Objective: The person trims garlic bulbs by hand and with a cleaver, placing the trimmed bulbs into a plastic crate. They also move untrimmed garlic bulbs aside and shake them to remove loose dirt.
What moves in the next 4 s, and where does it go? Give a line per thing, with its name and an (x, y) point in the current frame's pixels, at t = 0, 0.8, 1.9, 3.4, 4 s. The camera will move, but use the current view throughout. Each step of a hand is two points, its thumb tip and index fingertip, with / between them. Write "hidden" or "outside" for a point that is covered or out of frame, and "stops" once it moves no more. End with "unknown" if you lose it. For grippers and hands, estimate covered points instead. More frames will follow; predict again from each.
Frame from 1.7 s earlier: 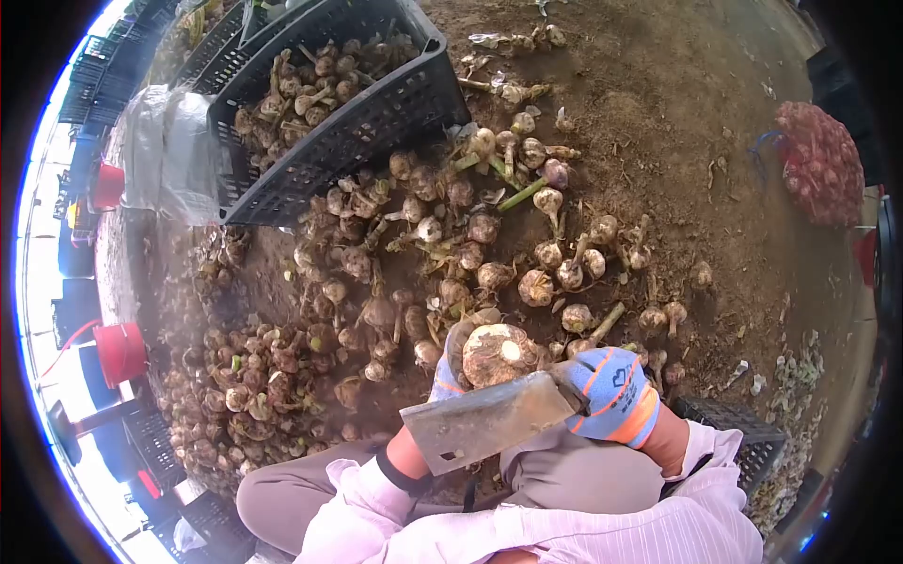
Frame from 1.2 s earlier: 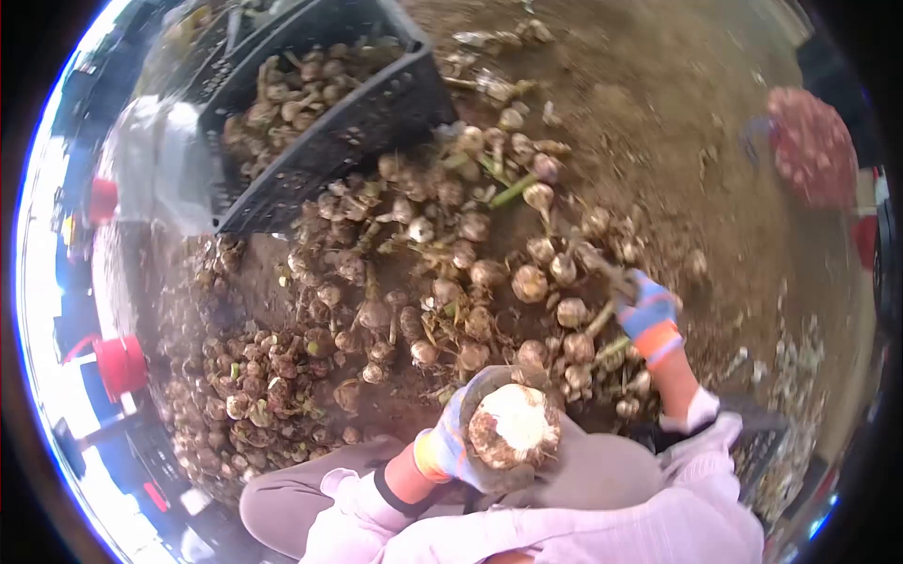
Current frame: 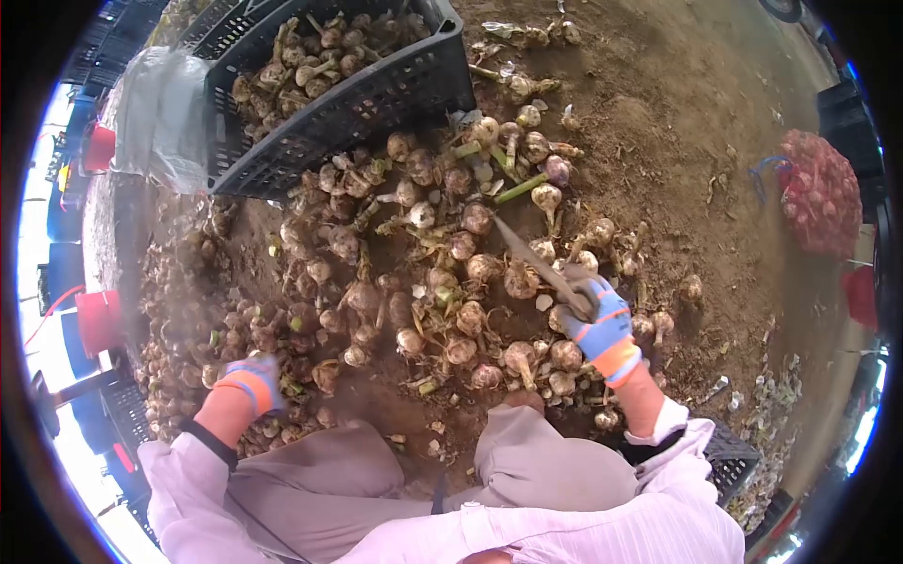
steel cleaver: (536, 264) (569, 270) (490, 361) (497, 383) (581, 295)
dirty round garlic bulb: (521, 281) (488, 319) hidden hidden hidden
tan garlic bulb: (563, 319) (563, 319) (563, 319) (494, 340) (498, 379)
left hand: (288, 406)/(268, 377) (516, 346)/(492, 287) (508, 407)/(526, 376) (513, 379)/(502, 319) (533, 421)/(522, 348)
right hand: (559, 312)/(569, 289) (553, 339)/(552, 316) (563, 372)/(565, 346) (553, 391)/(559, 355) (590, 339)/(595, 319)

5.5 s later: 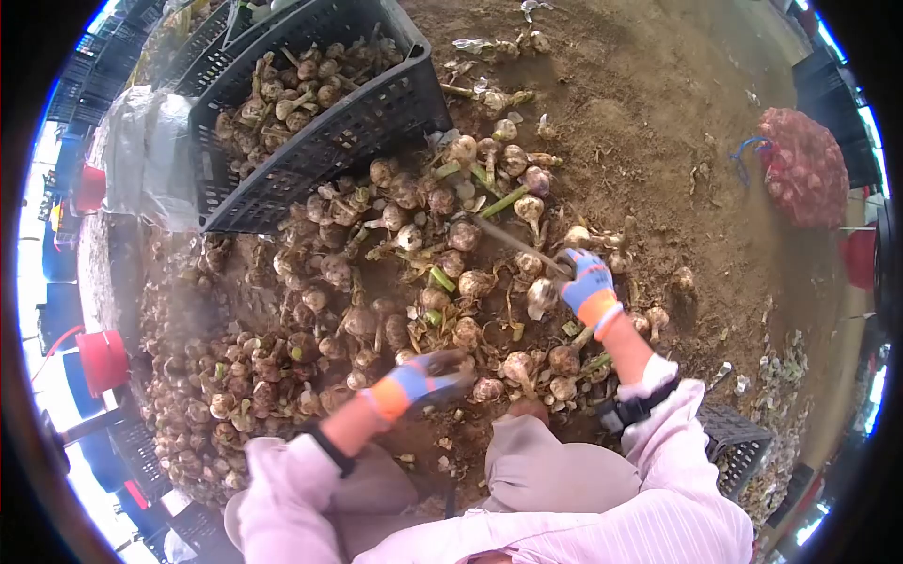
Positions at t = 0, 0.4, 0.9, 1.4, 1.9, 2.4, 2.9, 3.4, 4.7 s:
steel cleaver: (519, 245) (556, 277) (484, 411) (576, 289) (496, 372) (526, 201) (522, 238) (535, 255) (522, 313)
pale garlic bulb: (542, 296) (503, 358) (496, 371) (518, 365) hidden hidden hidden hidden hidden
pale garlic bulb with stem: (529, 209) (529, 209) (529, 209) (529, 209) (529, 209) (529, 209) (493, 292) (478, 338) (500, 383)
left hand: (465, 386)/(456, 353) (528, 374)/(503, 315) (525, 399)/(506, 348) (542, 392)/(508, 316) (524, 399)/(546, 375) (271, 389)/(258, 373) (490, 321)/(471, 288) (499, 361)/(472, 309) (505, 394)/(508, 349)
right hand: (560, 281)/(558, 258) (543, 350)/(536, 333) (558, 399)/(547, 369) (539, 374)/(535, 343) (562, 373)/(554, 356) (553, 251)/(556, 227) (510, 294)/(508, 269) (511, 324)/(490, 312) (545, 360)/(537, 329)

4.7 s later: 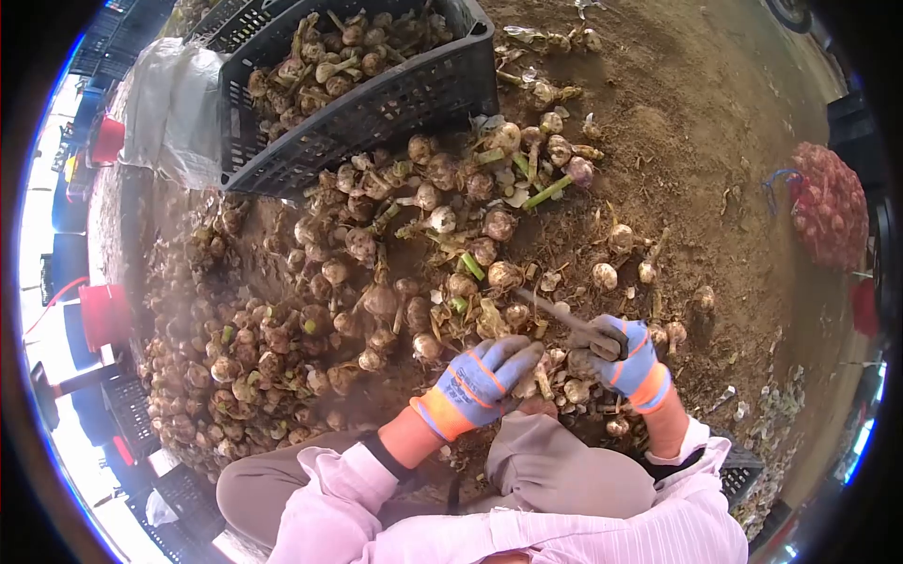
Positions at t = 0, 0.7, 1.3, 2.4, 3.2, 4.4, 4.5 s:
steel cleaver: (559, 313) (554, 317) (544, 289) (473, 386) (545, 333) (558, 291) (568, 308)
muddy garlic bulb with roots: (378, 300) (378, 300) (409, 312) (487, 348) (507, 367) hidden hidden
left hand: (529, 393)/(540, 348) (297, 398)/(291, 382) (417, 342)/(410, 279) (470, 363)/(474, 330) (525, 391)/(514, 321) (395, 304)/(386, 270) (429, 282)/(420, 248)
right hand: (576, 363)/(572, 331) (576, 361)/(572, 336) (547, 349)/(547, 332) (539, 406)/(546, 374) (538, 372)/(538, 344) (569, 347)/(574, 331) (578, 360)/(584, 345)

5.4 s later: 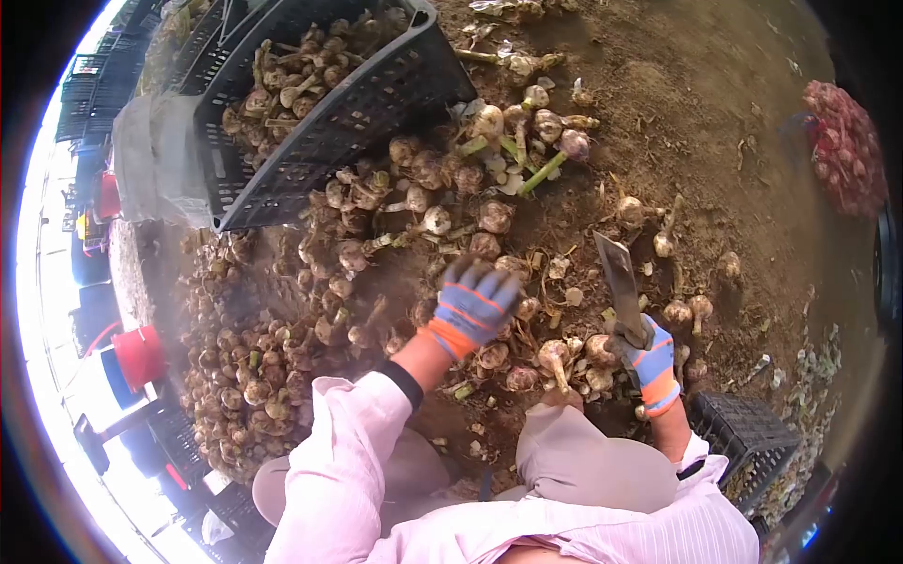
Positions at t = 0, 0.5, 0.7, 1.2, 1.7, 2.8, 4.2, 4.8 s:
steel cleaver: (619, 285) (619, 277) (619, 279) (611, 276) (586, 226) (576, 274) (578, 218) (487, 96)
brown garlic bulb: hidden hidden hidden (406, 150) (520, 310) (506, 426) hidden hidden
left hand: (511, 298)/(518, 271) (520, 270)/(492, 214) (455, 233)/(402, 210) (449, 204)/(427, 155) (512, 297)/(530, 269) (521, 445)/(551, 384) (295, 400)/(286, 368) (403, 318)/(398, 288)
right hand: (610, 341)/(615, 326) (607, 336)/(611, 321) (608, 335)/(612, 319) (598, 333)/(603, 316) (555, 325)/(536, 295) (624, 318)/(630, 302) (573, 233)/(570, 208) (476, 143)/(472, 149)

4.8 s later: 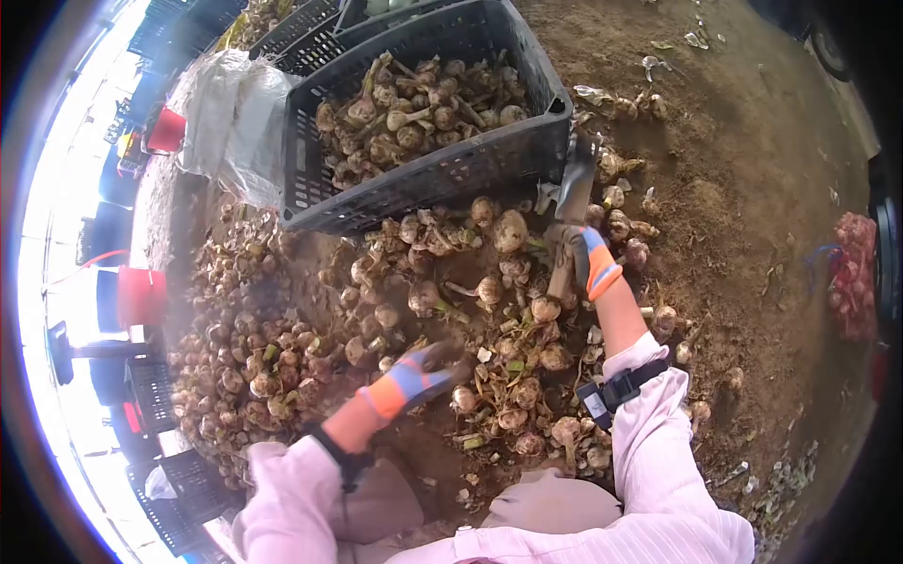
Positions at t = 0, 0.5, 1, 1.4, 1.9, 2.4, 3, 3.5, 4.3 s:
steel cleaver: (576, 186) (558, 260) (660, 308) (652, 338) (528, 456) (682, 362) (565, 421) (644, 319) hidden
large garlic bulb with green stalk: (509, 231) (530, 250) (570, 318) (572, 399) (554, 417) (575, 441) (561, 402) hidden hidden
purple garlic bulb with green stalk: (636, 252) (636, 252) (636, 252) (636, 252) (636, 252) (636, 252) (636, 252) (636, 252) (634, 301)
left hand: (460, 369)/(455, 339) (527, 287)/(481, 258) (537, 355)/(536, 325) (575, 432)/(576, 359) (556, 439)/(556, 391) (584, 475)/(587, 402) (555, 468)/(580, 453) (364, 406)/(369, 378) (450, 413)/(444, 373)
right hand: (554, 225)/(549, 230) (541, 309)/(529, 307) (622, 357)/(613, 345) (605, 413)/(600, 393) (584, 474)/(596, 440) (625, 426)/(624, 406) (618, 439)/(613, 413) (646, 366)/(651, 353) (616, 236)/(617, 212)

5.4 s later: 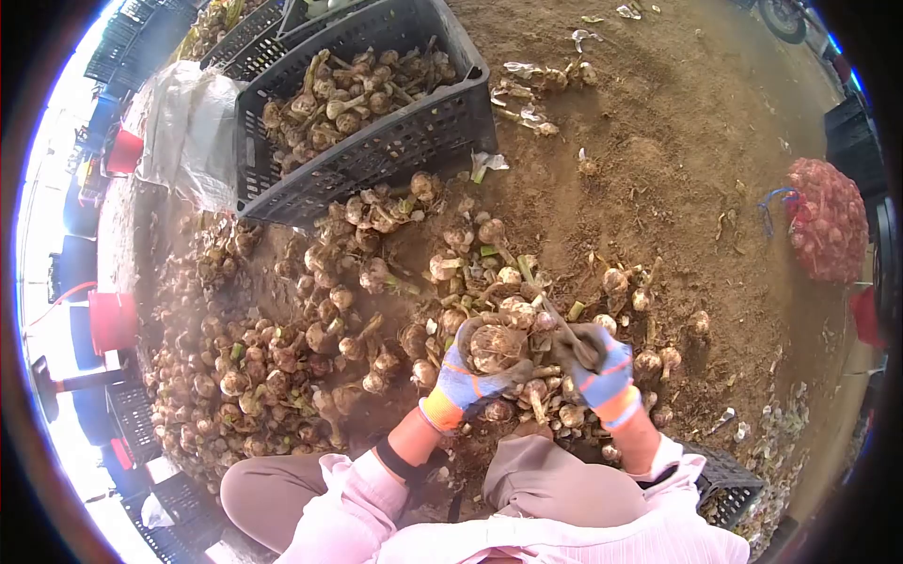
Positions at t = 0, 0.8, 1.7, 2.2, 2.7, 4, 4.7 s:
steel cleaver: (547, 307) (621, 296) (556, 352) (398, 258) (518, 291) (506, 362) (522, 338)
dirty round garlic bulb: (495, 347) (511, 386) (497, 384) hidden hidden hidden hidden
tan garlic bulb: (518, 313) (518, 313) (518, 313) (491, 324) (466, 335) (487, 353) hidden
left hand: (524, 371)/(507, 322) (540, 424)/(530, 351) (484, 417)/(507, 405) (303, 425)/(287, 409) (480, 343)/(471, 311) (492, 405)/(503, 367) (346, 348)/(316, 336)
right hand: (558, 365)/(561, 336) (593, 351)/(592, 345) (596, 379)/(594, 363) (452, 275)/(457, 250) (495, 357)/(492, 339) (547, 372)/(538, 355) (541, 370)/(544, 356)

